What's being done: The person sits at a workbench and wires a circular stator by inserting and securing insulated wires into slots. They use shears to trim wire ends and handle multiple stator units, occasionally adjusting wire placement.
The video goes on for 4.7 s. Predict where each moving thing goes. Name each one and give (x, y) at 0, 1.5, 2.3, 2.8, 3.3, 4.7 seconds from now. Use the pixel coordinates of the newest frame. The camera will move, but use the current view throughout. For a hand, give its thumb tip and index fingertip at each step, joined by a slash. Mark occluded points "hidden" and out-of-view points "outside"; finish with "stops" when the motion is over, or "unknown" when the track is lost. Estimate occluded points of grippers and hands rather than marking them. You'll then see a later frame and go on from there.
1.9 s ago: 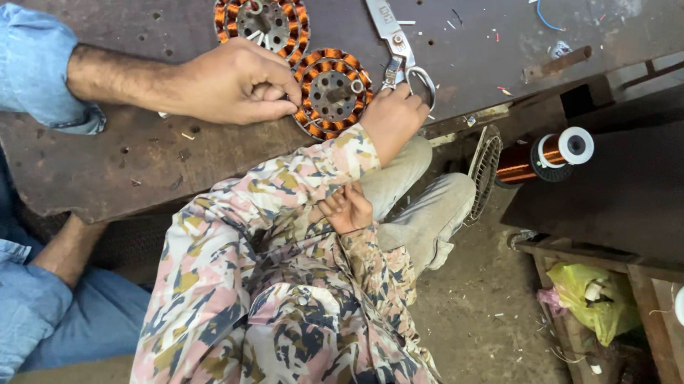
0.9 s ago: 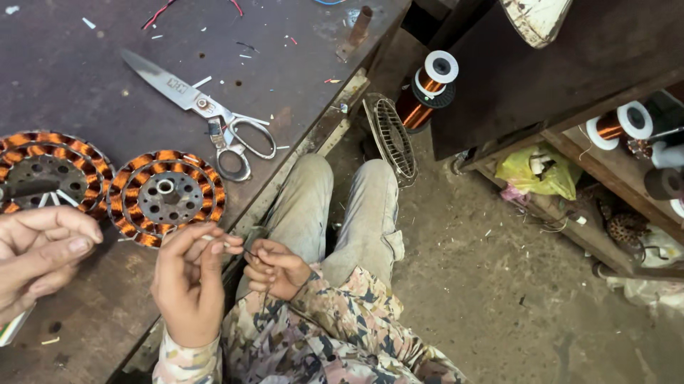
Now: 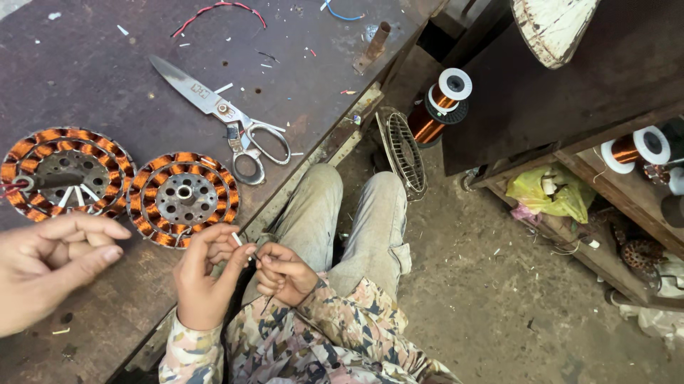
short white insulating sleeve: (237, 239) (213, 253) (211, 256) (206, 260) (212, 260) (221, 269)
short black insulated wire: (256, 257) hidden (265, 268) (257, 272) (261, 270) hidden
left hand: (245, 247)/(231, 227) (221, 261)/(211, 243) (218, 261)/(215, 249) (211, 264)/(209, 252) (221, 266)/(214, 251) (225, 270)/(226, 261)
right hand: (265, 257)/(260, 263) (267, 275)/(256, 270) (279, 267)/(268, 266) (273, 275)/(264, 271) (273, 267)/(263, 266) (261, 246)/(252, 255)

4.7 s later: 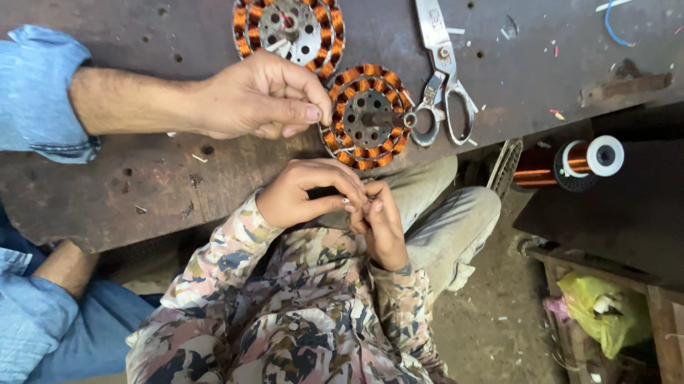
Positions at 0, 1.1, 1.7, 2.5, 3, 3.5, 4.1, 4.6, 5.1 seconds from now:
short white insulating sleeve: (346, 201) (366, 184) (416, 266) outside outside outside (444, 229) hidden hidden
short black insulated wire: hidden hidden (487, 299) (488, 312) (499, 340) (496, 306) hidden hidden hidden
left hand: (348, 203)/(355, 197) (318, 183)/(326, 153) (304, 182)/(314, 161) (338, 212)/(339, 202) outside outside (435, 239)/(445, 233) (415, 248)/(419, 245) (417, 249)/(418, 246)
right hand: (379, 200)/(360, 199) (396, 200)/(393, 181) outside outside outside outside/(513, 378) (442, 233)/(439, 221) (414, 251)/(404, 247) (416, 249)/(407, 248)

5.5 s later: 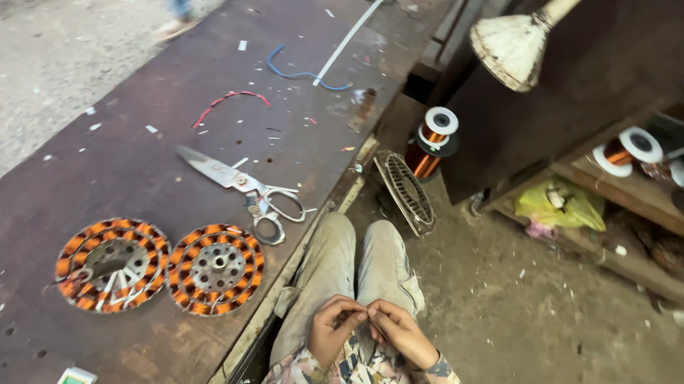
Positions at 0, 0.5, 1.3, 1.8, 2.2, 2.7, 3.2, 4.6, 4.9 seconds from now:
smaller copper-wound stator: (216, 269) (216, 269) (216, 269) (216, 269) (216, 269) (216, 269) (214, 264) (201, 262) (199, 260)
left hand: (365, 313)/(365, 310) (360, 317)/(360, 312) (361, 299)/(360, 293) (363, 295)/(359, 288) (365, 313)/(358, 306) (307, 321)/(294, 320) (198, 309)/(190, 307) (232, 309)/(218, 297) (225, 303)/(209, 303)
right hand: (371, 312)/(366, 319) (366, 322)/(363, 324) (363, 290)/(359, 297) (369, 279)/(364, 287) (382, 305)/(380, 301) (340, 322)/(337, 322) (268, 267)/(268, 265) (235, 279)/(236, 270) (233, 273)/(234, 264)

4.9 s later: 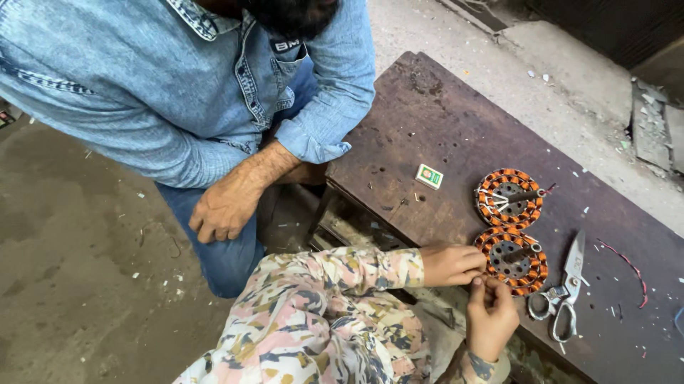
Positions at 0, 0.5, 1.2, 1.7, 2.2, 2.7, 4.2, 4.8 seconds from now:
smaller copper-wound stator: (511, 260) (510, 264) (499, 275) (488, 273) (498, 274) (497, 274) (494, 273) (489, 272)
left hand: (484, 280)/(484, 268) (475, 290)/(471, 280) (443, 270)/(444, 265) (424, 274)/(428, 270) (425, 281)/(434, 274) (435, 269)/(443, 265) (427, 269)/(438, 266) (413, 275)/(419, 268)
right hand: (479, 279)/(483, 279) (469, 286)/(474, 274) (465, 292)/(471, 286) (458, 290)/(463, 288) (462, 292)/(469, 285) (458, 293)/(466, 284) (456, 291)/(464, 286) (453, 292)/(459, 285)

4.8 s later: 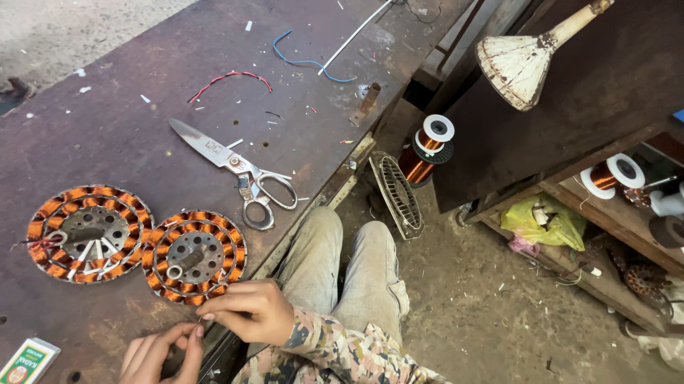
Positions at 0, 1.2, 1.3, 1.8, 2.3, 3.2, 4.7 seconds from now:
left hand: (201, 334)/(192, 327) (191, 322)/(184, 308) (199, 325)/(191, 313) (196, 323)/(190, 313) (197, 319)/(191, 312) (198, 322)/(189, 319) (211, 332)/(202, 327)

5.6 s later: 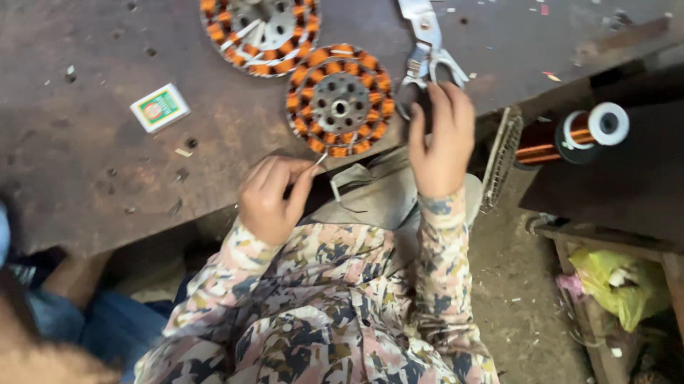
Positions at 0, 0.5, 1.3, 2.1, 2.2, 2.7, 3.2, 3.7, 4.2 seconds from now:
large metal shears: (424, 26) (440, 96) (343, 242) (340, 230) (340, 230) (340, 229) (400, 224) (491, 49) (473, 30)
short black insulated wire: (347, 207) (323, 168) (322, 167) (320, 168) (320, 168) (319, 168) (320, 165) (321, 169) (337, 164)
left hand: (312, 168)/(306, 169) (299, 165)/(287, 151) (296, 172)/(291, 162) (291, 177)/(289, 168) (291, 176)/(290, 168) (290, 176)/(290, 168) (300, 167)/(299, 148) (304, 160)/(302, 157) (308, 160)/(305, 155)
right hand: (419, 109)/(435, 83) (437, 155)/(450, 140) (356, 307)/(373, 285) (341, 278)/(367, 273) (341, 279)/(367, 273) (341, 280)/(368, 272) (371, 257)/(380, 251) (487, 107)/(504, 104) (345, 178)/(358, 170)

